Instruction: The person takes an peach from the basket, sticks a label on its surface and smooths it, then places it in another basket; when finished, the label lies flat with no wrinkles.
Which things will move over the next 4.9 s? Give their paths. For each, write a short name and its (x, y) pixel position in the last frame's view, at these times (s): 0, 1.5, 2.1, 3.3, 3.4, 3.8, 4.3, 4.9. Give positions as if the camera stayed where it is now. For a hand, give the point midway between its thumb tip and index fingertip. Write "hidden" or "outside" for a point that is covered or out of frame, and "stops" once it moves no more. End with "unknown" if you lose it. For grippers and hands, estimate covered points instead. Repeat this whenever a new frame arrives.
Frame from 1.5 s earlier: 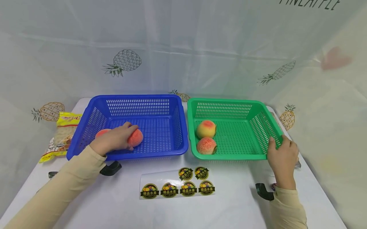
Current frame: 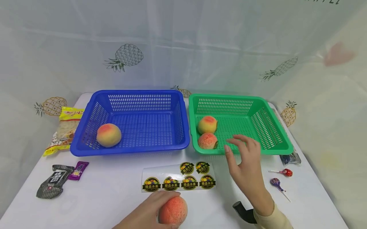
speckled pink peach: (173, 212) (174, 210) (174, 210) (171, 193) (168, 182) (174, 177) (178, 177) (178, 179)
round black and gold label: (187, 168) (188, 169) (186, 170) (193, 169) (195, 169) (190, 179) stops
clear label backing sheet: (178, 178) (177, 179) (177, 179) (148, 176) stops
left hand: (179, 214) (176, 171) (175, 170) (178, 192) (173, 181) (178, 174) (181, 174) (181, 176)
right hand: (228, 147) (187, 170) (191, 169) (200, 170) (201, 169) (194, 175) (188, 176) (183, 171)

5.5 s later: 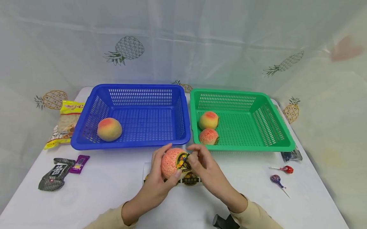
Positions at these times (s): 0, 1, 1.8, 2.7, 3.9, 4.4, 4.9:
speckled pink peach: (175, 163) (181, 163) (226, 130) (234, 138) (228, 138) stops
left hand: (177, 161) (184, 161) (233, 131) (241, 139) (92, 136) (90, 136) (84, 136)
right hand: (188, 155) (208, 145) (291, 135) (291, 135) (292, 133) (223, 90) (123, 111)

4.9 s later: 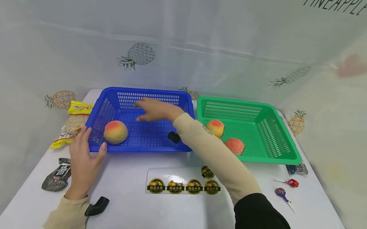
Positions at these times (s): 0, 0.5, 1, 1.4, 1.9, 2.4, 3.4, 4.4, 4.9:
yellow peach with red blush: (116, 132) (114, 132) (116, 125) (170, 137) (196, 205) (192, 215) (191, 210) stops
round black and gold label: (208, 172) (208, 172) (208, 172) (208, 172) (208, 172) (208, 172) (209, 172) (209, 171) (216, 173)
left hand: (94, 138) (94, 137) (93, 137) (95, 138) (95, 138) (95, 138) (199, 172) (198, 171) (197, 193)
right hand: (133, 115) (108, 130) (113, 126) (169, 140) (198, 208) (194, 217) (214, 175) (215, 174) (224, 176)

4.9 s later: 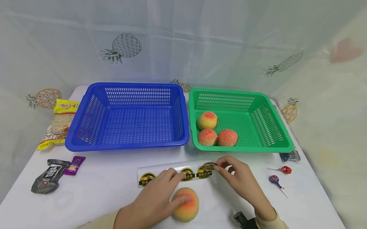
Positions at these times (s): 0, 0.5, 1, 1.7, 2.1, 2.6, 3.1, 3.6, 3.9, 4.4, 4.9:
yellow peach with red blush: (185, 204) (187, 203) (186, 194) (178, 167) (180, 168) (182, 171) (182, 170) (178, 160) (177, 161) (179, 162) (183, 162)
round black and gold label: (209, 167) (207, 170) (210, 169) (191, 174) (191, 174) (195, 176) (193, 174) (194, 160) (190, 161) (191, 162) (193, 162)
clear label backing sheet: (175, 172) (143, 176) stops
left hand: (190, 189) (194, 209) (195, 195) (184, 167) (187, 166) (187, 169) (185, 164) (181, 159) (178, 160) (180, 160) (185, 160)
right hand: (217, 169) (213, 173) (217, 171) (194, 176) (193, 174) (191, 165) (195, 155) (189, 153) (191, 153) (195, 154) (200, 155)

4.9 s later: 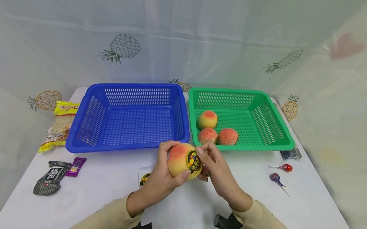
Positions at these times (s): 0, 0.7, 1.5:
yellow peach with red blush: (184, 162) (193, 135) hidden
round black and gold label: (193, 162) (205, 137) hidden
left hand: (186, 159) (202, 133) unknown
right hand: (200, 154) (283, 126) unknown

